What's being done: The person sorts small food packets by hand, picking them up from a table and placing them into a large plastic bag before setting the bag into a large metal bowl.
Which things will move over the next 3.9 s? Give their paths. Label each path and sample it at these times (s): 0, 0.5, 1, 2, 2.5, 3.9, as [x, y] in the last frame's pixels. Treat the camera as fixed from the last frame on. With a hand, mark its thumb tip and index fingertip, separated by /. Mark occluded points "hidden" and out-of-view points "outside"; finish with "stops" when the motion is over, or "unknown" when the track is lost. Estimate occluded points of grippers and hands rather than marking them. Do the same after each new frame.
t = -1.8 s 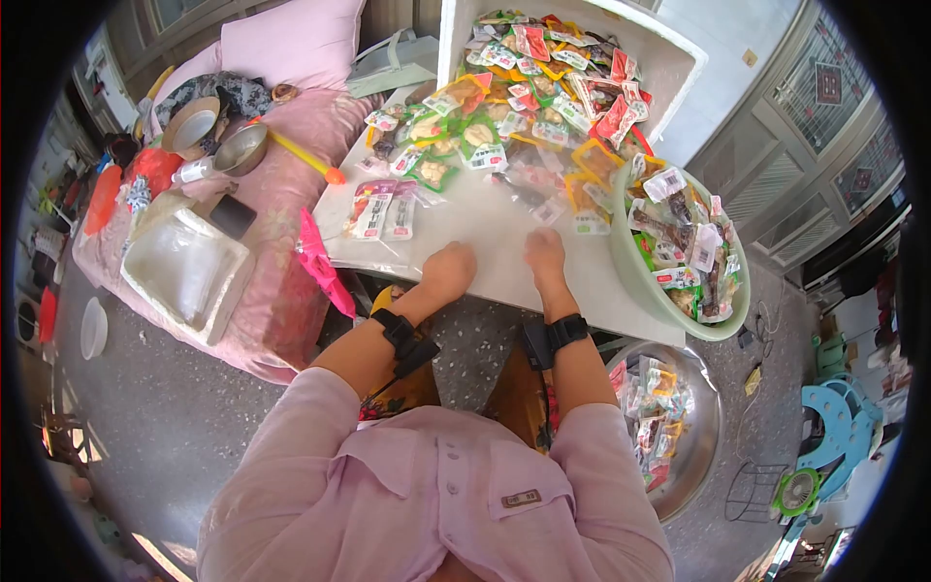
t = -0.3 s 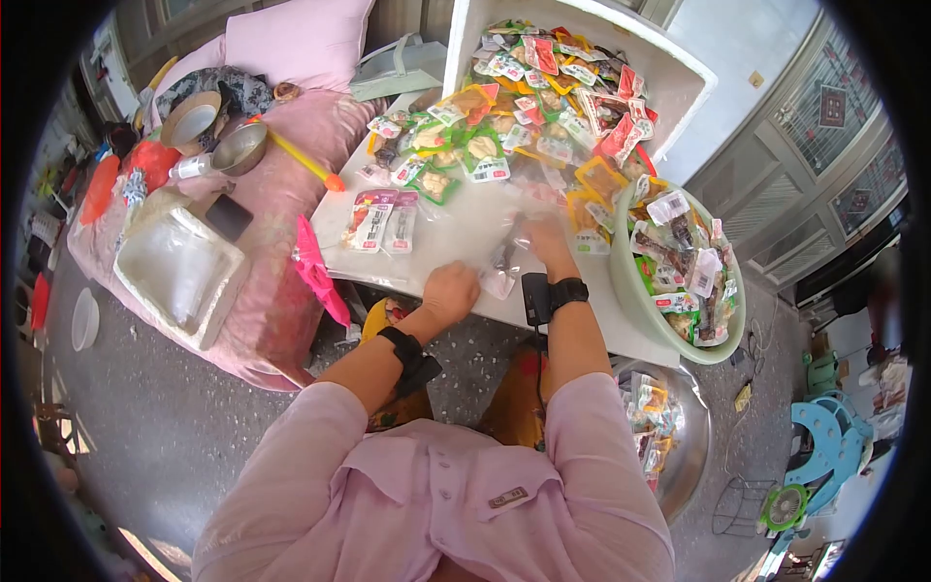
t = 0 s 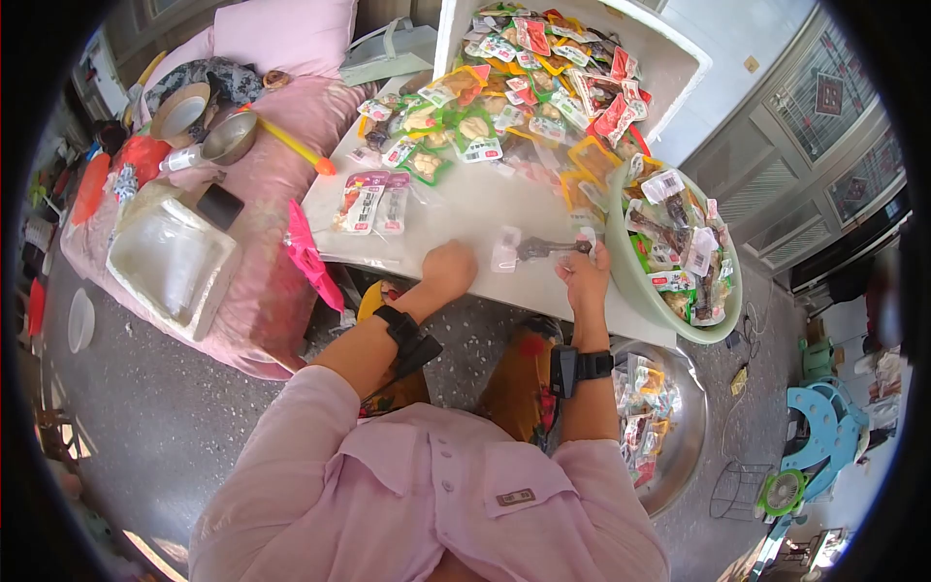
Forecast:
clear plastic zip bag: [473, 218] [489, 229] [496, 237] [500, 243] [515, 228] [521, 238]
clear packet of dark meat: [541, 249] [547, 272] [551, 282] [504, 247] [521, 230] [520, 232]
clear packet of dark meat: [375, 134] [375, 134] [375, 134] [375, 134] [375, 134] [382, 115]
left hand: [472, 258]/[464, 260] [489, 269]/[483, 269] [497, 276]/[491, 276] [523, 295]/[524, 289] [530, 280]/[530, 273] [388, 132]/[389, 127]
right hand: [573, 252]/[585, 239] [578, 281]/[586, 269] [584, 290]/[590, 277] [525, 282]/[519, 272] [531, 264]/[526, 255] [553, 283]/[562, 270]

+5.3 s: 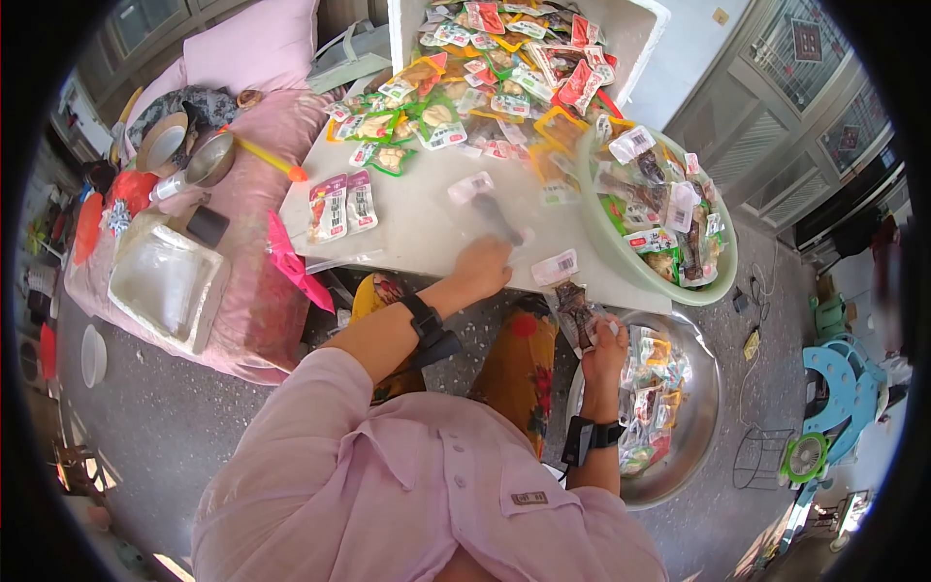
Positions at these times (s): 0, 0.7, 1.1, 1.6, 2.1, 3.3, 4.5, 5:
clear plastic zip bag: [487, 211] [492, 227] [476, 230] [472, 218] [494, 232] stops
clear packet of dark meat: [570, 298] [532, 273] [501, 256] [486, 231] [496, 246] [496, 246] hidden hidden
clear packet of dark meat: hidden hidden hidden hidden [491, 139] [497, 195] [522, 322] [539, 328]
left hand: [508, 267]/[503, 256] [521, 274]/[520, 268] [513, 284]/[510, 279] [516, 280]/[516, 272] [508, 187]/[508, 183] [476, 184]/[477, 182] [486, 288]/[504, 273] [518, 292]/[535, 268]
right hand: [602, 321]/[608, 313] [555, 269]/[557, 261] [541, 274]/[543, 269] [525, 254]/[520, 248] [551, 258]/[555, 248] [566, 256]/[569, 251] [560, 353]/[561, 344] [580, 344]/[578, 331]

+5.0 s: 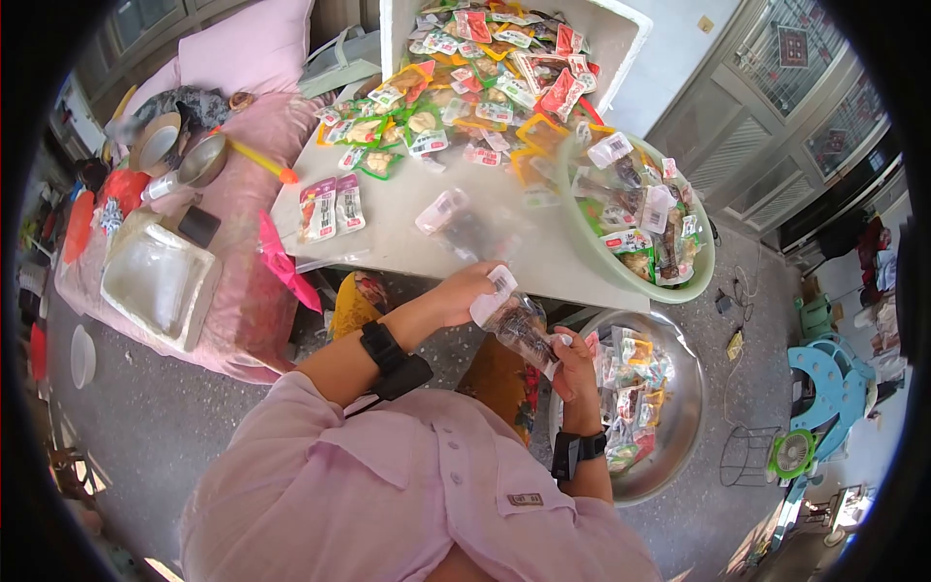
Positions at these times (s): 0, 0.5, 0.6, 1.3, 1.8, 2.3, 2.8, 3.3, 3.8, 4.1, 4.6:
clear plastic zip bag: [468, 233] [468, 227] [470, 229] [478, 240] [477, 243] [474, 248] [480, 241] [473, 268] [449, 329] [502, 349] [659, 416]
clear packet of dark meat: [518, 323] [555, 302] [551, 297] [496, 257] [491, 252] hidden hidden hidden hidden hidden hidden
left hand: [498, 289]/[514, 267] [511, 278]/[508, 265] [508, 273]/[506, 265] [506, 303]/[505, 296] [503, 311]/[506, 302] [488, 317]/[502, 291] [490, 283]/[503, 272] [470, 215]/[477, 214] [448, 296]/[451, 294] [430, 298]/[434, 293] [393, 329]/[394, 321]
right hand: [558, 339]/[556, 327] [582, 325]/[585, 318] [580, 320]/[583, 314] [532, 280]/[530, 273] [519, 270]/[517, 269] [534, 286]/[532, 281] [530, 286]/[541, 255] [506, 261]/[514, 235] [476, 330]/[479, 327] [543, 353]/[541, 357] [662, 432]/[662, 430]

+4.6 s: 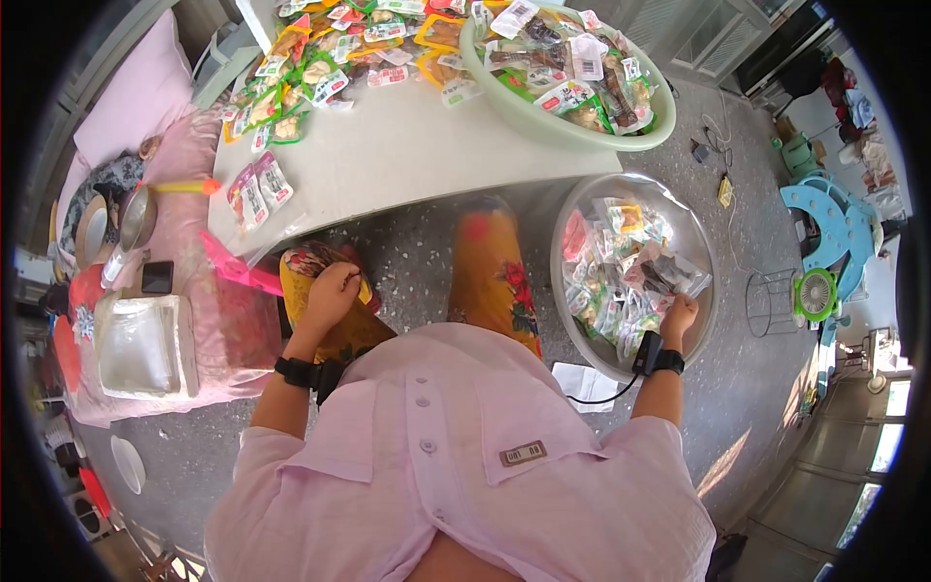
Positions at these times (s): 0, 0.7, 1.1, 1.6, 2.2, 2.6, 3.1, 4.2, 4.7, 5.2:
clear plastic zip bag: [669, 278] [624, 270] hidden hidden hidden hidden hidden hidden hidden hidden
clear plastic zip bag: hidden hidden hidden hidden hidden [140, 346] [121, 314] [351, 184] [327, 141] [334, 138]
left hand: [355, 279]/[354, 271] [344, 284]/[345, 276] [270, 266]/[259, 254] [267, 239]/[264, 229] [185, 283]/[170, 276] [161, 354]/[158, 357] [132, 323]/[133, 331] [351, 192]/[359, 194] [337, 176]/[332, 172] [352, 183]/[349, 181]
right hand: [678, 294]/[678, 292] [603, 310]/[606, 309] [546, 212]/[546, 208] [453, 209]/[453, 201] [453, 209]/[454, 200] [448, 208]/[448, 200] [452, 210]/[452, 204] [355, 179]/[348, 182] [353, 150]/[349, 153] [460, 103]/[465, 98]

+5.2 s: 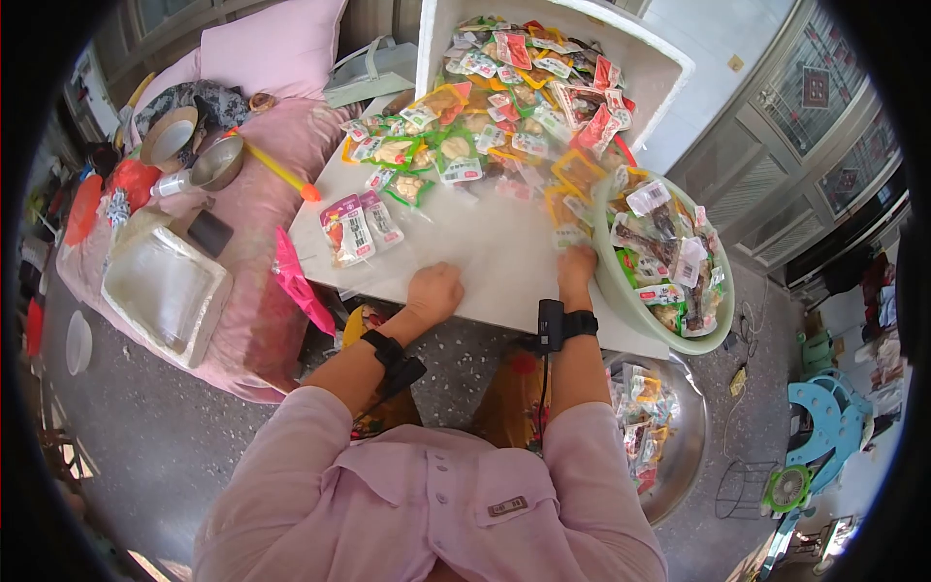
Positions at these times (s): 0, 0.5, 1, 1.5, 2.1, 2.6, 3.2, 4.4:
clear plastic zip bag: [458, 233] [452, 234] [459, 246] [466, 257] [447, 262] [444, 255] [440, 256] [436, 263]
yellow snack packet: [567, 218] [557, 208] [553, 292] [527, 297] [440, 264] [437, 257] stops
yellow snack packet: [579, 173] [579, 173] [579, 173] [579, 173] [579, 173] [579, 173] [511, 203] [535, 324]
left hand: [455, 282]/[453, 280] [454, 281]/[452, 280] [480, 290]/[477, 287] [496, 294]/[495, 290] [505, 300]/[501, 297] [485, 308]/[485, 303] [485, 308]/[483, 304] [481, 291]/[480, 291]
right hand: [566, 248]/[571, 243] [561, 229]/[566, 225] [580, 304]/[581, 291] [545, 295]/[544, 285] [505, 286]/[502, 278] [541, 236]/[543, 231] [538, 213]/[541, 213] [547, 317]/[552, 307]

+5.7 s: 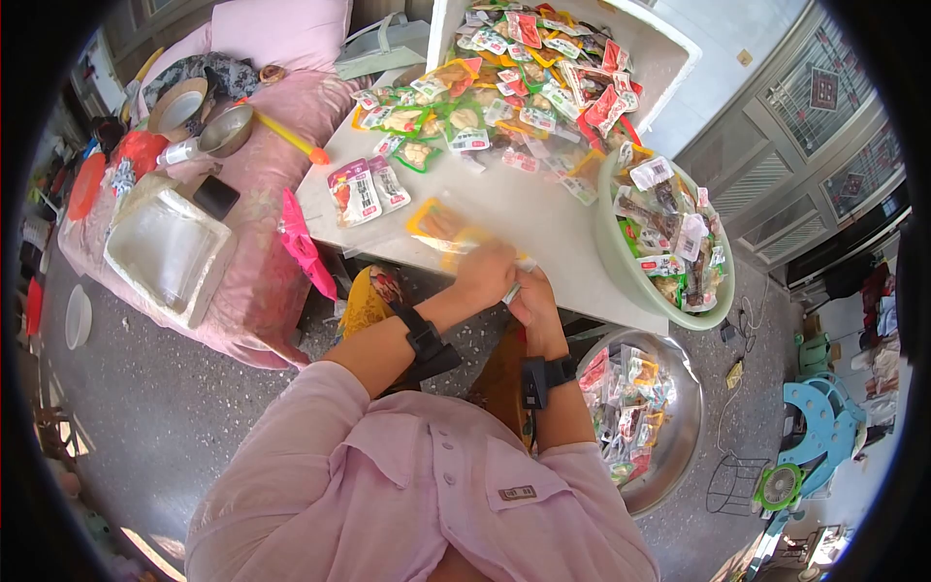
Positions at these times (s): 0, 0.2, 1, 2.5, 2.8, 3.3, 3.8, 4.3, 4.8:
yellow snack packet: [487, 266] [478, 260] [461, 248] [517, 239] [514, 279] [559, 286] [541, 299] [505, 262] [458, 235]
left hand: [510, 263]/[506, 262] [503, 270]/[497, 269] [494, 270]/[496, 264] [503, 248]/[508, 247] [507, 269]/[517, 257] [529, 306]/[525, 282] [493, 277]/[489, 275] [503, 286]/[502, 279] [500, 290]/[498, 285]
right hand: [512, 263]/[508, 250] [512, 278]/[509, 276] [511, 268]/[502, 266] [545, 267]/[545, 258] [538, 322]/[543, 303] [582, 314]/[584, 293] [564, 314]/[564, 298] [532, 271]/[531, 258] [507, 261]/[507, 257]

